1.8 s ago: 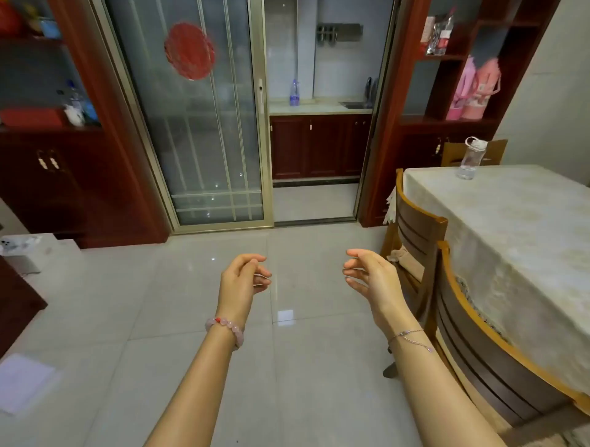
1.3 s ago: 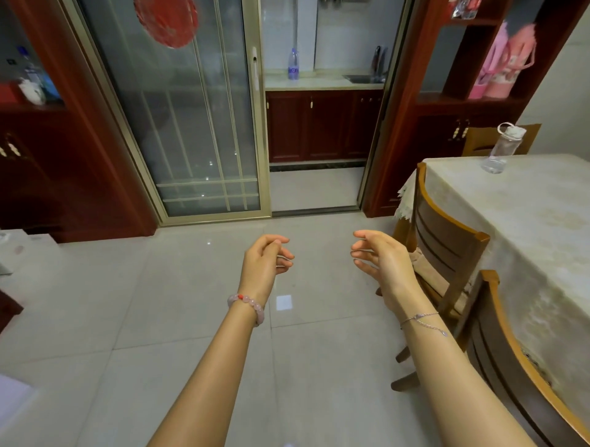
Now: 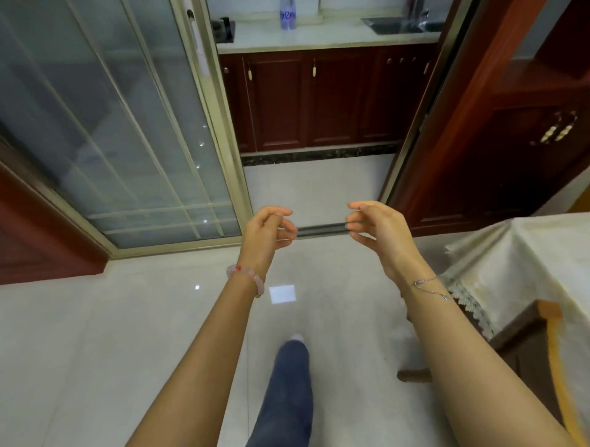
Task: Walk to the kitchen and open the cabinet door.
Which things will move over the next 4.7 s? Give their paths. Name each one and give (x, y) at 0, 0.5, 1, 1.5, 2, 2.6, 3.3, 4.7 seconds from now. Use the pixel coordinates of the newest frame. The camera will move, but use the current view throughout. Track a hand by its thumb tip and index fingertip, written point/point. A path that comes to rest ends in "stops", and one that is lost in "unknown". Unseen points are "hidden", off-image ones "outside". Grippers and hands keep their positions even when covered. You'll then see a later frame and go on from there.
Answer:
left hand: (277, 214)/(292, 213) (297, 98)/(305, 97) (295, 70)/(304, 65) (272, 56)/(278, 51) (229, 40)/(233, 36) (179, 39)/(184, 36) (153, 39)/(157, 37) (167, 78)/(170, 77)
right hand: (362, 209)/(347, 206) (355, 110)/(343, 108) (341, 67)/(334, 67) (310, 51)/(304, 50) (259, 37)/(253, 36) (207, 34)/(202, 36) (183, 45)/(177, 43) (180, 79)/(180, 77)

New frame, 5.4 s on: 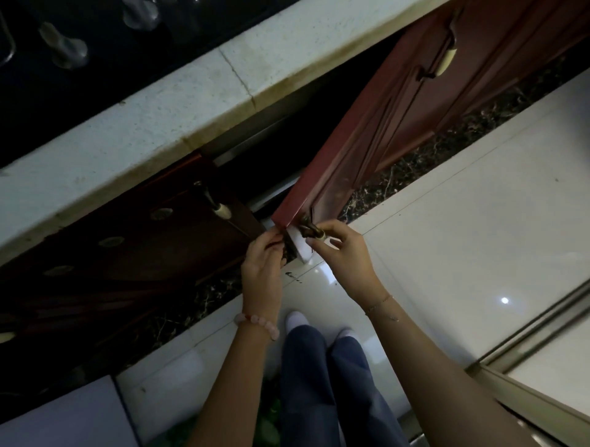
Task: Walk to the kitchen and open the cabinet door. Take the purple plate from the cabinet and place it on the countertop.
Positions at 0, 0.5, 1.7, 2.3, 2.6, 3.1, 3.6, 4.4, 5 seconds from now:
dark red cabinet door with vent holes: (348, 152) (341, 150) (392, 169) (410, 156) (415, 157) (445, 161) (381, 180) stops
left hand: (277, 245)/(284, 226) (295, 259)/(304, 231) (428, 281)/(448, 280) (558, 235)/(562, 234) (535, 227)/(553, 236) (418, 229)/(437, 234) (352, 216)/(367, 215) (303, 207)/(311, 206) (278, 208)/(283, 206)
right hand: (308, 238)/(307, 233) (342, 269)/(336, 244) (435, 307)/(408, 285) (569, 284)/(531, 263) outside/(572, 238) outside (434, 227)/(426, 215) (345, 201)/(337, 198) (306, 197)/(301, 196)

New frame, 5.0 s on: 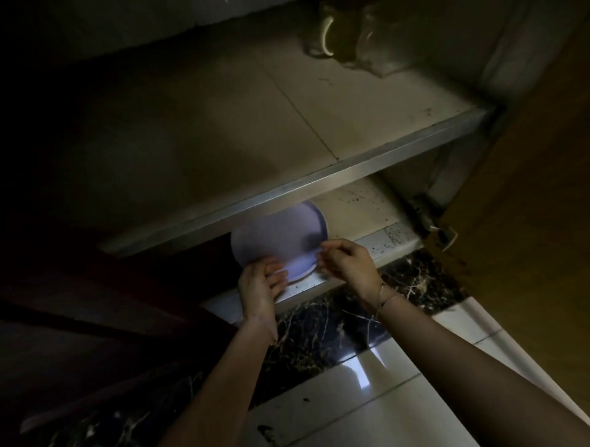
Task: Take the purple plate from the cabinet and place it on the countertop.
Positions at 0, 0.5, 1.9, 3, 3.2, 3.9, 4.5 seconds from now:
purple plate: (279, 241) (278, 239) (303, 232) hidden hidden hidden hidden
left hand: (265, 266)/(274, 262) (266, 269)/(252, 274) (279, 269)/(258, 255) unknown
right hand: (328, 251)/(319, 248) (303, 253)/(320, 256) (338, 259)/(356, 226) unknown

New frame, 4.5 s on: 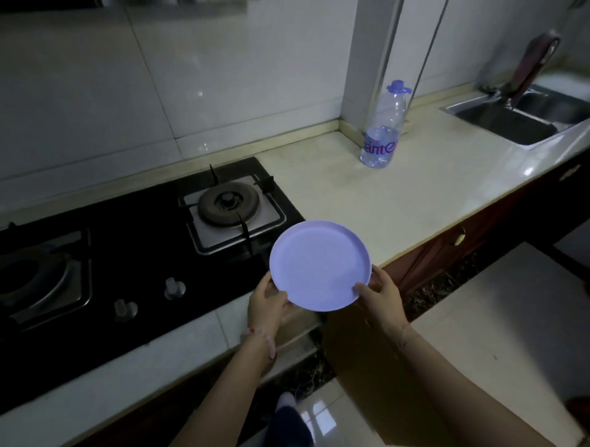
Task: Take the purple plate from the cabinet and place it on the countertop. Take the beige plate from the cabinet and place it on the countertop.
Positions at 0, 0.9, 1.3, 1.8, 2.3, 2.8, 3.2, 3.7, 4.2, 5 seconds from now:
purple plate: (320, 265) (329, 227) stops
left hand: (293, 285)/(281, 266) (311, 238)/(305, 230) (318, 233)/(311, 225) (301, 231)/(291, 222) (289, 247)/(293, 242) (279, 323)/(287, 321) (295, 372)/(300, 378) (284, 382)/(287, 381) (262, 375)/(264, 370) (247, 379)/(237, 368)
right hand: (353, 281)/(366, 261) (361, 230)/(361, 218) (363, 228)/(369, 217) (364, 219)/(367, 209) (354, 252)/(350, 245) (337, 340)/(327, 338) (334, 379)/(324, 376) (313, 380)/(307, 381) (290, 364)/(286, 362) (274, 361)/(275, 352)

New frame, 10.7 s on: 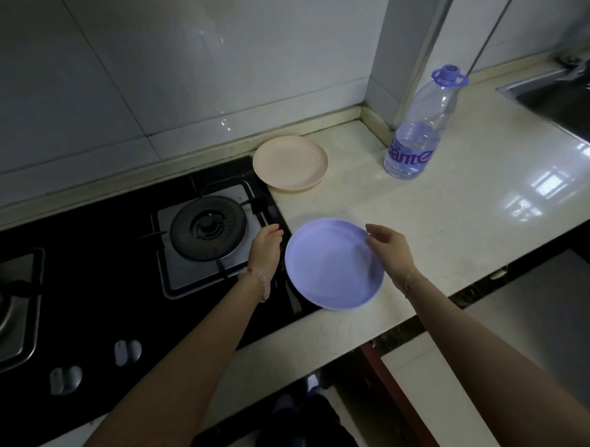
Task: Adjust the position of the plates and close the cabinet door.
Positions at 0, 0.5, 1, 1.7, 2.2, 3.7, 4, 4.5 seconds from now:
purple plate: (334, 263) (335, 262) (351, 250) (336, 215) (329, 215) stops
left hand: (281, 231)/(280, 225) (287, 250)/(294, 245) (309, 239)/(314, 240) (302, 210)/(302, 214) (293, 209)/(288, 222) (294, 208)/(296, 209) (296, 209)/(297, 211) (293, 200)/(299, 200)
right hand: (366, 240)/(367, 227) (380, 259)/(372, 254) (395, 246)/(384, 248) (375, 210)/(365, 215) (366, 199)/(352, 198) (366, 204)/(356, 200) (368, 201)/(365, 194) (379, 207)/(371, 198)

